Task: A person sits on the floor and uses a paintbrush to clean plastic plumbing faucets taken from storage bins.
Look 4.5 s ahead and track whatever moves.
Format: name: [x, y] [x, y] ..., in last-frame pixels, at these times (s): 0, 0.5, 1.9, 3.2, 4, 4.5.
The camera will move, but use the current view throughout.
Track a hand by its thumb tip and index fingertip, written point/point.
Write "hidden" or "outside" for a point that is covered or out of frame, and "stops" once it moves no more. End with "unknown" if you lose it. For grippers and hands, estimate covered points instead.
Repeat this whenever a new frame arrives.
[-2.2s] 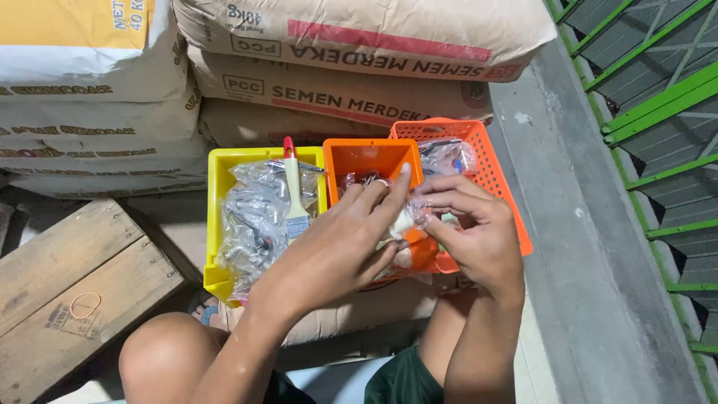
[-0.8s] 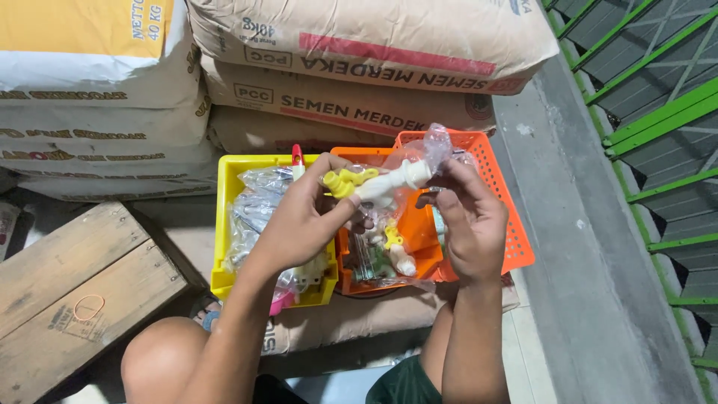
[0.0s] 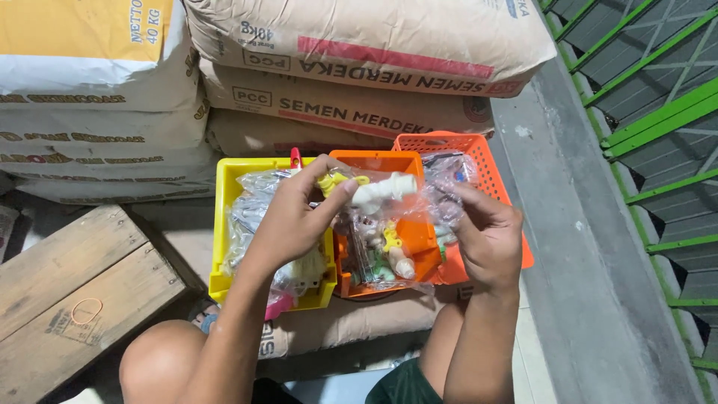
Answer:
white plastic faucet with yellow nozzle: [372, 194] [374, 199] [373, 203] [423, 207] [444, 198] [445, 206]
clear plastic bag with yellow tap handle: [398, 196] [393, 200] [394, 205] [411, 211] [398, 203] [369, 211]
left hand: [347, 184]/[352, 176] [351, 191]/[357, 184] [349, 191]/[357, 184] [346, 185]/[362, 185] [340, 183]/[353, 174] [358, 205]/[374, 189]
right hand: [448, 213]/[446, 193] [425, 207]/[420, 185] [412, 212]/[418, 193] [464, 209]/[464, 186] [508, 191]/[494, 179] [504, 188]/[490, 173]

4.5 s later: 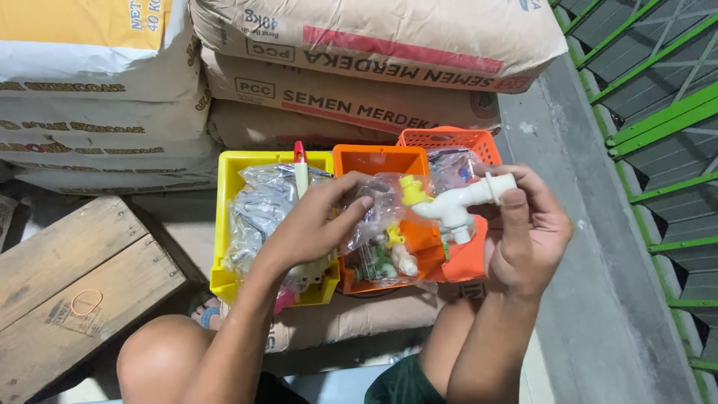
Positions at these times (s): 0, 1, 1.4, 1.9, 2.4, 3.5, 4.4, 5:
white plastic faucet with yellow nozzle: [453, 204] [465, 232] [439, 239] [461, 225] [436, 225] [405, 223] [270, 107] [331, 136]
clear plastic bag with yellow tap handle: [376, 208] [380, 213] [390, 219] [399, 224] stops
paintbrush with red-tipped cream handle: [301, 180] [301, 180] [301, 180] [301, 180] [301, 180] [301, 180] [301, 180] [324, 202]
left hand: [364, 201]/[380, 186] [376, 191]/[387, 189] [400, 206]/[411, 191] [366, 172]/[346, 120] [390, 246]/[406, 210] [375, 232]/[383, 245] [263, 124]/[284, 139] [317, 156]/[336, 139]
right hand: [515, 187]/[501, 172] [497, 187]/[482, 153] [421, 206]/[428, 163] [440, 198]/[444, 179] [475, 197]/[475, 151] [489, 210]/[431, 238] [332, 218]/[335, 193] [326, 207]/[332, 192]

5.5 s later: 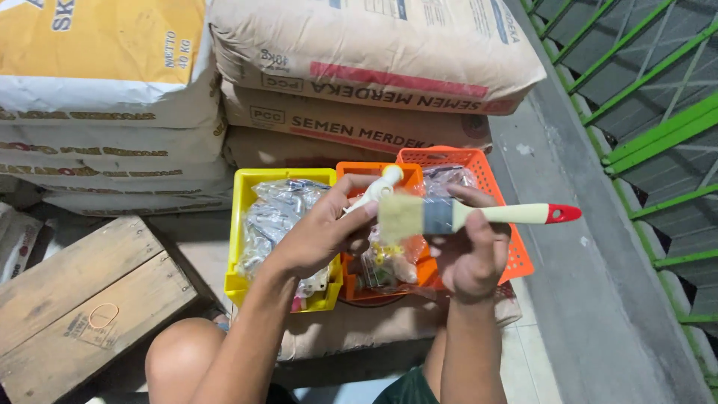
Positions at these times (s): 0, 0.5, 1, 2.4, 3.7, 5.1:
white plastic faucet with yellow nozzle: [376, 191] [371, 185] [373, 180] [355, 195] [338, 175] [373, 194]
paintbrush with red-tipped cream handle: [471, 215] [484, 198] [462, 210] [463, 197] [416, 217] [446, 210]
left hand: [373, 206]/[382, 187] [350, 177]/[379, 184] [356, 193]/[375, 173] [342, 168]/[364, 189] [337, 166]/[367, 181] [376, 203]/[382, 195]
right hand: [477, 211]/[457, 192] [482, 203]/[480, 173] [460, 210]/[457, 181] [461, 194]/[449, 169] [395, 214]/[381, 191] [453, 208]/[457, 178]

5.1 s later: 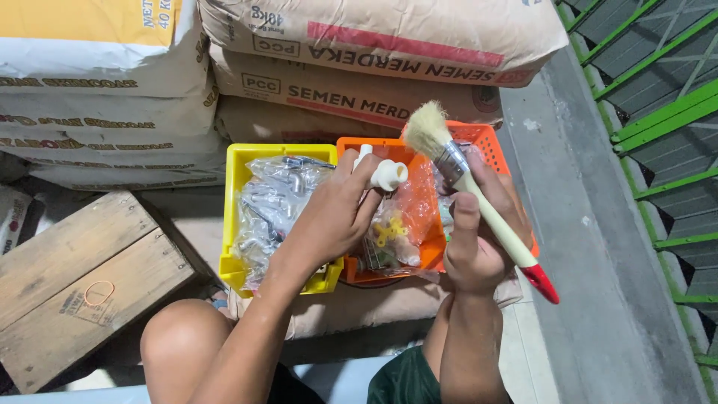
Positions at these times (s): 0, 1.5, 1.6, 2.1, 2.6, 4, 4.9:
white plastic faucet with yellow nozzle: [376, 172] [363, 214] [360, 212] [361, 143] [376, 172] [369, 163] [374, 162]
paintbrush with red-tipped cream handle: [476, 196] [483, 218] [494, 221] [492, 201] [484, 199] [513, 200] [495, 221]
left hand: [378, 181]/[386, 173] [377, 200]/[404, 179] [358, 165]/[356, 233] [367, 175]/[371, 143] [379, 179]/[377, 159] [346, 146]/[359, 159] [361, 150]/[376, 170]
right hand: [467, 189]/[473, 155] [474, 213]/[468, 186] [492, 222]/[477, 192] [482, 198]/[478, 163] [471, 190]/[465, 164] [515, 198]/[518, 167] [480, 217]/[467, 190]

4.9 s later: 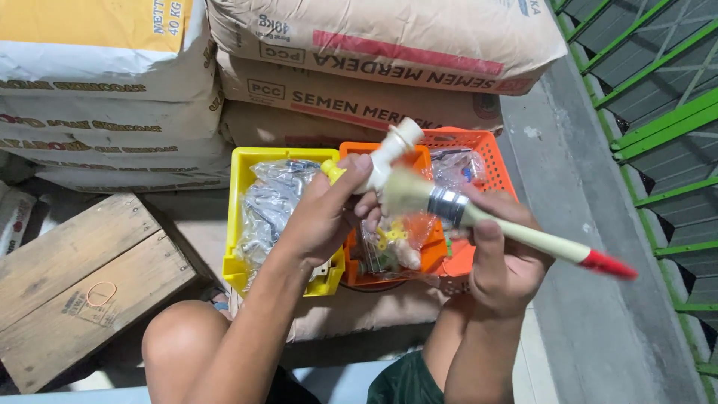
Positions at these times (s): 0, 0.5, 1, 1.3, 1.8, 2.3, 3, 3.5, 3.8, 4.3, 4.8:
white plastic faucet with yellow nozzle: [378, 166] [390, 175] [393, 178] [395, 171] [400, 172] [398, 170] [380, 148] [379, 166] [378, 168] [369, 183] [383, 174]
paintbrush with red-tipped cream handle: [496, 226] [513, 218] [494, 211] [507, 214] [524, 214] [505, 224] [520, 205] [491, 218] [496, 225] [500, 215] [499, 213]
left hand: [366, 154]/[379, 174] [390, 182]/[381, 187] [387, 203]/[386, 176] [381, 195]/[393, 166] [380, 181]/[396, 156] [380, 184]/[398, 162] [364, 163]/[357, 147] [369, 164]/[369, 173] [360, 163]/[365, 176] [346, 170]/[357, 182] [369, 179]/[365, 184]
right hand: [481, 221]/[468, 195] [503, 202]/[491, 180] [483, 205]/[476, 180] [508, 208]/[501, 180] [526, 203]/[515, 180] [498, 217]/[489, 190] [511, 195]/[520, 166] [483, 214]/[480, 182] [485, 223]/[473, 199] [491, 208]/[488, 179] [491, 204]/[496, 170]

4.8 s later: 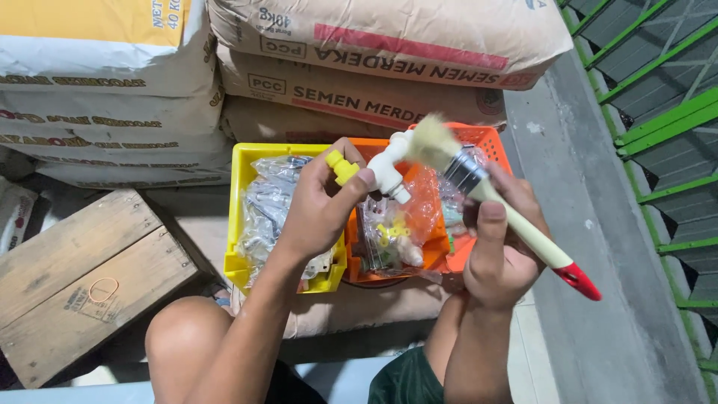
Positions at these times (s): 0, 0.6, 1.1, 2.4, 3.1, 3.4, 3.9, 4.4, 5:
white plastic faucet with yellow nozzle: [383, 168] [410, 175] [356, 151] [381, 152] [374, 152] [371, 137] [369, 148] [368, 139] [405, 200]
paintbrush with red-tipped cream handle: [499, 208] [462, 179] [400, 196] [467, 212] [471, 206] [496, 209] [464, 209] [459, 228] [436, 197]
left hand: [369, 174]/[365, 179] [383, 179]/[375, 146] [364, 160]/[384, 162] [363, 161]/[395, 158] [365, 165]/[377, 129] [364, 162]/[356, 104] [362, 170]/[345, 101] [364, 173]/[342, 100] [379, 173]/[401, 193]
right hand: [491, 198]/[497, 164] [449, 180]/[463, 147] [388, 204]/[387, 175] [457, 205]/[444, 185] [465, 201]/[447, 183] [511, 211]/[485, 181] [448, 226]/[451, 192] [444, 227]/[432, 202] [425, 207]/[449, 152]

